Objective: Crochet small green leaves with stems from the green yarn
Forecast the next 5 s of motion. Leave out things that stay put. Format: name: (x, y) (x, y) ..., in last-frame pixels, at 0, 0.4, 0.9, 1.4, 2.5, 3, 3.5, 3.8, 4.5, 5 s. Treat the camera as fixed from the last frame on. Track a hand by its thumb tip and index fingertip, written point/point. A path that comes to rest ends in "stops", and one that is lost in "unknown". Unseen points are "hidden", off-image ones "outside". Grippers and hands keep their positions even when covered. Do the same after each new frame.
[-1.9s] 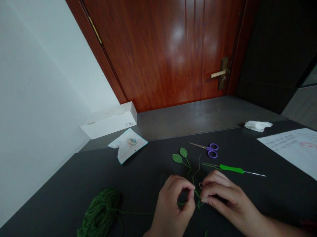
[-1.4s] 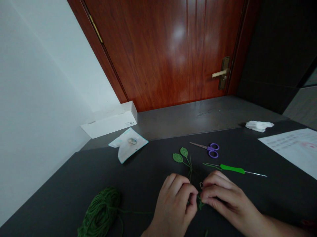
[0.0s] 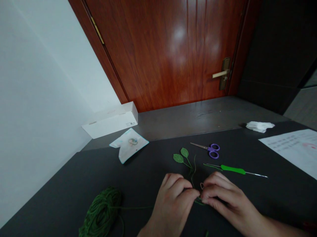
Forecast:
unfinished green crochet leaf with trailing yarn: (200, 199) (199, 207) (200, 203) (199, 204) (199, 191) (198, 194) (201, 202) (202, 204) (203, 195) (203, 204)
left hand: (196, 195)/(201, 197) (167, 169)/(169, 171) (195, 198)/(204, 193) (181, 183)/(186, 187) (189, 192)/(194, 183) (186, 191)/(193, 193) (177, 185)/(190, 195) (174, 181)/(185, 185) (199, 215)/(197, 190) (195, 193)/(199, 191)
right hand: (205, 199)/(203, 204) (206, 202)/(205, 208) (205, 198)/(203, 204) (205, 202)/(205, 206) (204, 194)/(205, 198) (202, 196)/(196, 194) (202, 201)/(199, 204) (205, 201)/(204, 205) (205, 190)/(201, 190) (207, 193)/(201, 192)

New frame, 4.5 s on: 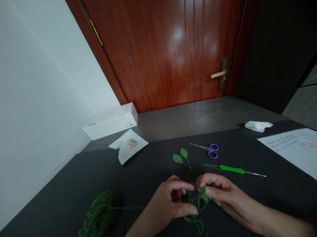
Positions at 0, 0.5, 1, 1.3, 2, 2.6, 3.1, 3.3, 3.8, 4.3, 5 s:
unfinished green crochet leaf with trailing yarn: (202, 196) (202, 204) (206, 207) (201, 199) (204, 201) (199, 203) (185, 190) (177, 184) (184, 192) (175, 182) (124, 166)
left hand: (198, 215)/(196, 190) (194, 193)/(198, 191) (197, 194)/(200, 194) (190, 188)/(194, 185) (191, 191)/(197, 190) (188, 186)/(192, 187) (176, 175)/(177, 175) (172, 172)/(170, 171) (182, 178)/(181, 179) (174, 173)/(173, 172) (133, 167)/(129, 157)
right hand: (204, 190)/(200, 190) (206, 193)/(200, 192) (203, 199)/(200, 198) (203, 191)/(197, 191) (202, 188)/(196, 185) (201, 197)/(203, 205) (203, 186)/(205, 194) (202, 184)/(206, 191) (208, 181)/(206, 180) (208, 212)/(194, 208) (201, 181)/(200, 189)

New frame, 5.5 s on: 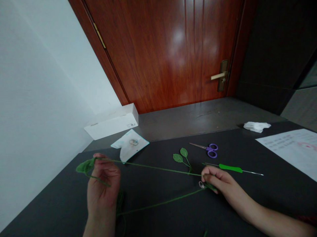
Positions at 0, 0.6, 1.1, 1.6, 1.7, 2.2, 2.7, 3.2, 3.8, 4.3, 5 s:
unfinished green crochet leaf with trailing yarn: (86, 167) (193, 202) (199, 201) (197, 196) (198, 196) (197, 198) (196, 197) (197, 199) (198, 199) (194, 196) (189, 191)
left hand: (105, 162)/(96, 157) (187, 184)/(187, 186) (185, 182)/(200, 181) (202, 200)/(199, 188) (203, 202)/(199, 188) (201, 206)/(200, 189) (202, 203)/(201, 187) (201, 205)/(204, 189) (202, 206)/(206, 189) (189, 195)/(197, 196) (191, 192)/(191, 182)
right hand: (202, 175)/(203, 183) (203, 189)/(190, 181) (200, 193)/(202, 204) (204, 189)/(201, 198) (205, 188)/(203, 198) (212, 184)/(210, 195) (210, 185)/(204, 185) (205, 191)/(206, 204) (205, 198)/(208, 201) (205, 200)/(201, 193) (219, 170)/(213, 157)

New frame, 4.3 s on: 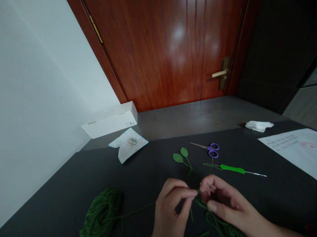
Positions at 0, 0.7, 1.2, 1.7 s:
unfinished green crochet leaf with trailing yarn: (195, 199) (190, 193) (190, 192) (195, 198)
left hand: (190, 197)/(199, 199) (192, 194)/(192, 183) (190, 194)/(191, 182) (199, 201)/(196, 185)
right hand: (207, 203)/(203, 195) (221, 171)/(216, 157) (202, 189)/(199, 187) (211, 204)/(211, 212)

